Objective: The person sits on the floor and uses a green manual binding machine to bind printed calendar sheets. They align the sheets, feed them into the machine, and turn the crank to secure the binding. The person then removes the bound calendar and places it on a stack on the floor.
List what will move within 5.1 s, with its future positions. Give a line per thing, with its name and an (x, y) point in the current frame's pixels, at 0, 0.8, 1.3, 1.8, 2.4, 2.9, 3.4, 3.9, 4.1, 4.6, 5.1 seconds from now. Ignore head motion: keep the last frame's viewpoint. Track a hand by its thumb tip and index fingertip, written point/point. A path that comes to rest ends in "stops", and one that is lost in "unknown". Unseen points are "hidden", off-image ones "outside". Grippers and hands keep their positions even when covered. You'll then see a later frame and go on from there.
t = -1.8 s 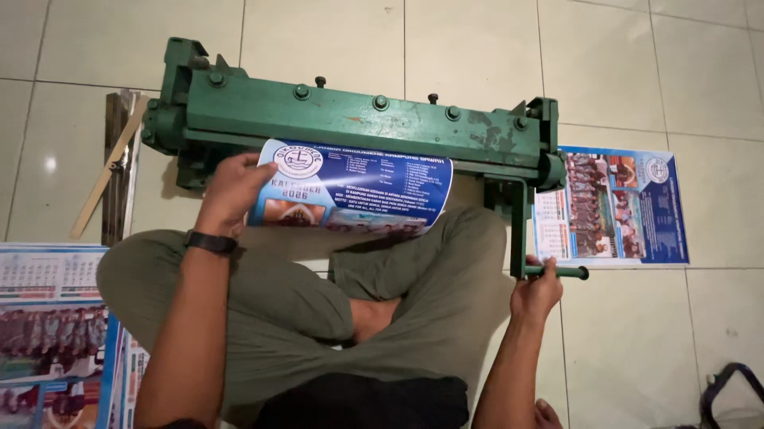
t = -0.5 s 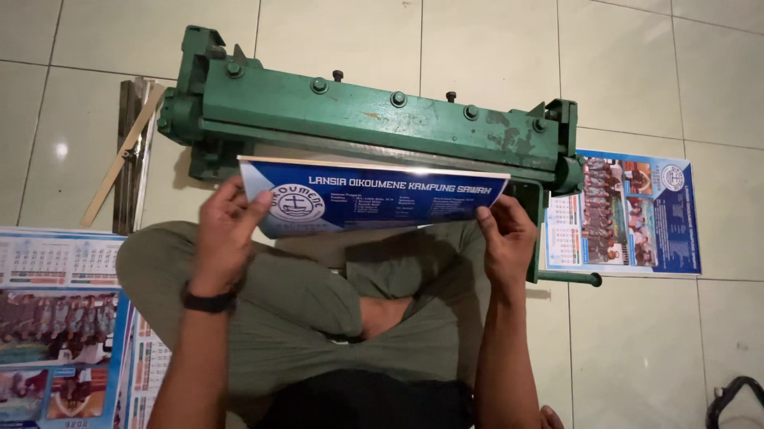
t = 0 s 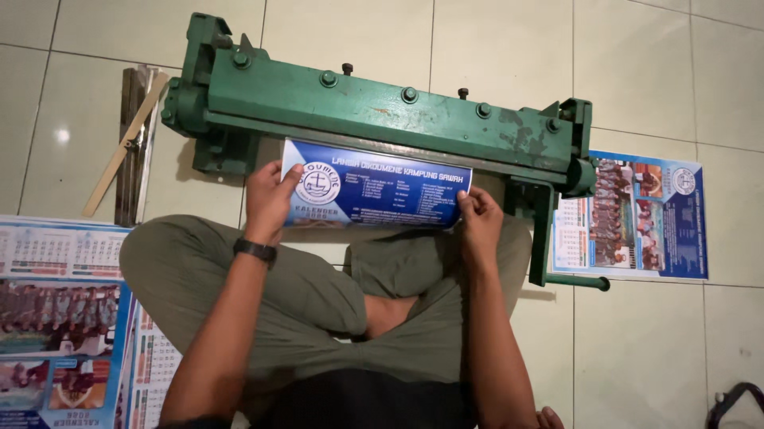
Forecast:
blue printed calendar: (375, 188) (378, 179) (380, 177) (376, 177) (374, 171) (367, 167) stops
green crank handle: (573, 281) (573, 281) (573, 281) (573, 281) (569, 281) (593, 285) (619, 289) (633, 289) (654, 275) (647, 283) (637, 285)
left hand: (305, 172)/(300, 168) (311, 156)/(308, 153) (302, 151)/(271, 139) (399, 188)/(389, 160) (394, 187)/(388, 157) (395, 182)/(384, 153) (396, 184)/(386, 151) (395, 181)/(388, 148) (396, 180)/(388, 147) (397, 183)/(387, 147) (405, 187)/(385, 149)
right hand: (459, 197)/(460, 192) (463, 173)/(461, 180) (463, 171)/(463, 179) (463, 174)/(461, 180) (592, 266)/(571, 274) (603, 267)/(606, 292) (625, 265)/(630, 293) (637, 261)/(648, 280) (654, 254)/(663, 286) (647, 256)/(656, 272) (635, 259)/(646, 291)

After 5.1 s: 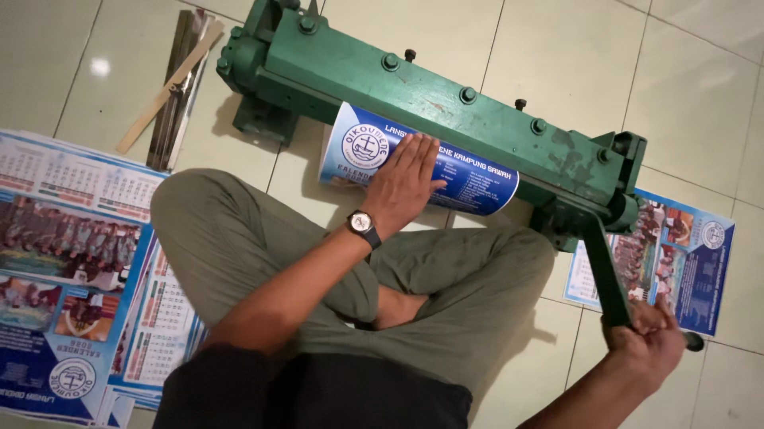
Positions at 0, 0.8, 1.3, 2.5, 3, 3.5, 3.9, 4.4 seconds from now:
blue printed calendar: (417, 162) (421, 159) (421, 163) (419, 187) (420, 189) (413, 196) stops
green crank handle: (654, 332) (655, 331) (593, 320) stops
left hand: (449, 190)/(439, 148) (449, 188)/(441, 145) (449, 189)/(438, 153) (369, 150)/(348, 118) (354, 159)/(351, 154) (333, 156)/(335, 164) (339, 155)/(328, 151) (339, 154)/(328, 153)
right hand: (658, 307)/(662, 341) (659, 311)/(661, 339) (604, 305)/(602, 327) (499, 201)/(497, 197) (522, 209)/(516, 207) (514, 216)/(506, 221) (514, 212)/(503, 213) (510, 212)/(501, 218)

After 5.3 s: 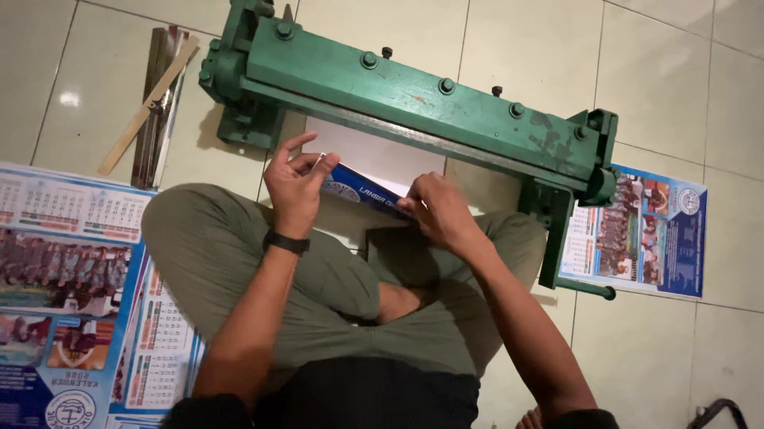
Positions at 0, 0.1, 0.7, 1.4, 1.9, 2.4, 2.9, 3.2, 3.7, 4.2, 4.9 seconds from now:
blue printed calendar: (374, 181) (373, 183) (365, 174) (357, 171) (364, 173) (378, 171) (376, 186) (381, 189) (398, 194) (415, 196) (467, 173)
left hand: (339, 162)/(316, 140) (345, 165)/(328, 146) (352, 173)/(343, 179) (348, 174)/(344, 182) (342, 167)/(335, 175) (367, 194)/(369, 188) (398, 230)/(390, 238) (393, 239)/(389, 242) (378, 243)/(374, 243) (371, 236)/(374, 234) (342, 200)/(320, 199)
right hand: (403, 210)/(414, 208) (408, 209)/(415, 207) (363, 205)/(376, 201) (348, 195)/(365, 193) (391, 204)/(406, 202) (418, 214)/(434, 215) (450, 235)/(459, 247) (462, 249)/(474, 256) (470, 262)/(481, 268) (508, 273)/(522, 275) (664, 278)/(676, 250)

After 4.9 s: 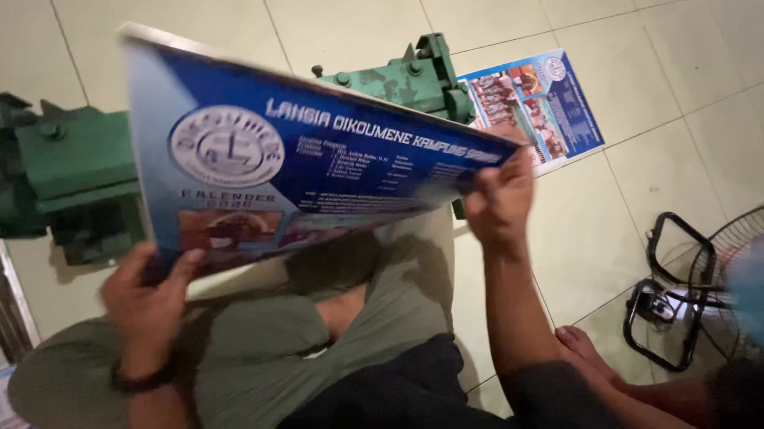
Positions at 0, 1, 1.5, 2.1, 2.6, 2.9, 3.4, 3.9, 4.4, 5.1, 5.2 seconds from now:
blue printed calendar: (304, 167) (476, 148) (594, 106) (541, 123) (558, 121) (525, 114) stops
blue printed calendar: outside outside outside outside outside outside outside (65, 262) (71, 272) outside outside
left hand: (200, 260)/(177, 272) (383, 227)/(370, 206) (552, 114)/(542, 108) (523, 150)/(496, 143) (573, 146)/(555, 131) (412, 225)/(420, 211) (46, 266)/(15, 252) outside (4, 269)/outside outside outside
right hand: (488, 179)/(494, 145) (630, 150)/(626, 155) (665, 117)/(657, 103) (588, 144)/(598, 143) (607, 171)/(612, 171) (616, 150)/(612, 142) (168, 297)/(171, 286) (202, 294)/(200, 289) (201, 300)/(195, 297) outside outside

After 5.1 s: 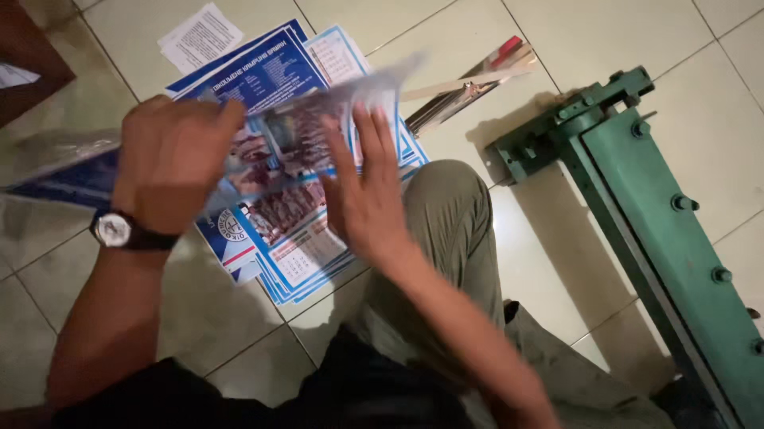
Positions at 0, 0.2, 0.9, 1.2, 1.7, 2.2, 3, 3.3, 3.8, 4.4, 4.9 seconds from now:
blue printed calendar: (257, 149) (114, 144) (548, 113) (584, 128) (715, 214) (746, 264) outside (758, 276) outside outside (658, 331)
clear plastic bag: hidden hidden (189, 262) (128, 300) outside stops
left hand: (244, 145)/(234, 133) (235, 149)/(230, 148) (239, 235)/(211, 209) (172, 267)/(146, 272) (521, 167)/(486, 140) (597, 208)/(584, 189) (578, 205)/(583, 201) (566, 213)/(569, 205) (593, 196)/(592, 173) (614, 206)/(611, 187) (555, 259)/(550, 254)
right hand: (322, 180)/(337, 139) (308, 143)/(269, 102) (671, 202)/(685, 195) (674, 252)/(682, 244) (664, 295)/(681, 290) (633, 311)/(621, 313) (685, 328)/(673, 327) (677, 331)/(665, 330) (684, 329)/(673, 332) (688, 333)/(685, 334) (680, 387)/(666, 371)

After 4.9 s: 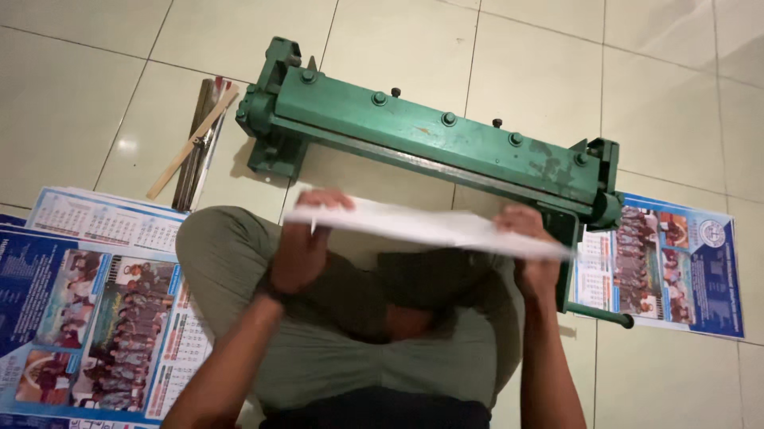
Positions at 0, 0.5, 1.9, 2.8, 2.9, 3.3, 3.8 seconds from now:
blue printed calendar: (424, 226) (434, 255) (434, 268) (402, 273) (404, 270) (406, 278) (404, 278)
gold metal binding strip: (192, 142) (192, 142) (108, 200) (396, 164) (370, 168) (415, 178) (411, 169)
left hand: (334, 221)/(340, 218) (337, 284)/(339, 273) (107, 211)/(107, 179) (429, 175)/(418, 176) (443, 185)/(440, 183) (474, 178)/(478, 180) (470, 175)/(486, 180)
right hand: (508, 245)/(501, 238) (506, 303)/(501, 287) (503, 301)/(501, 301) (482, 323)/(478, 312) (482, 325)/(477, 314) stops

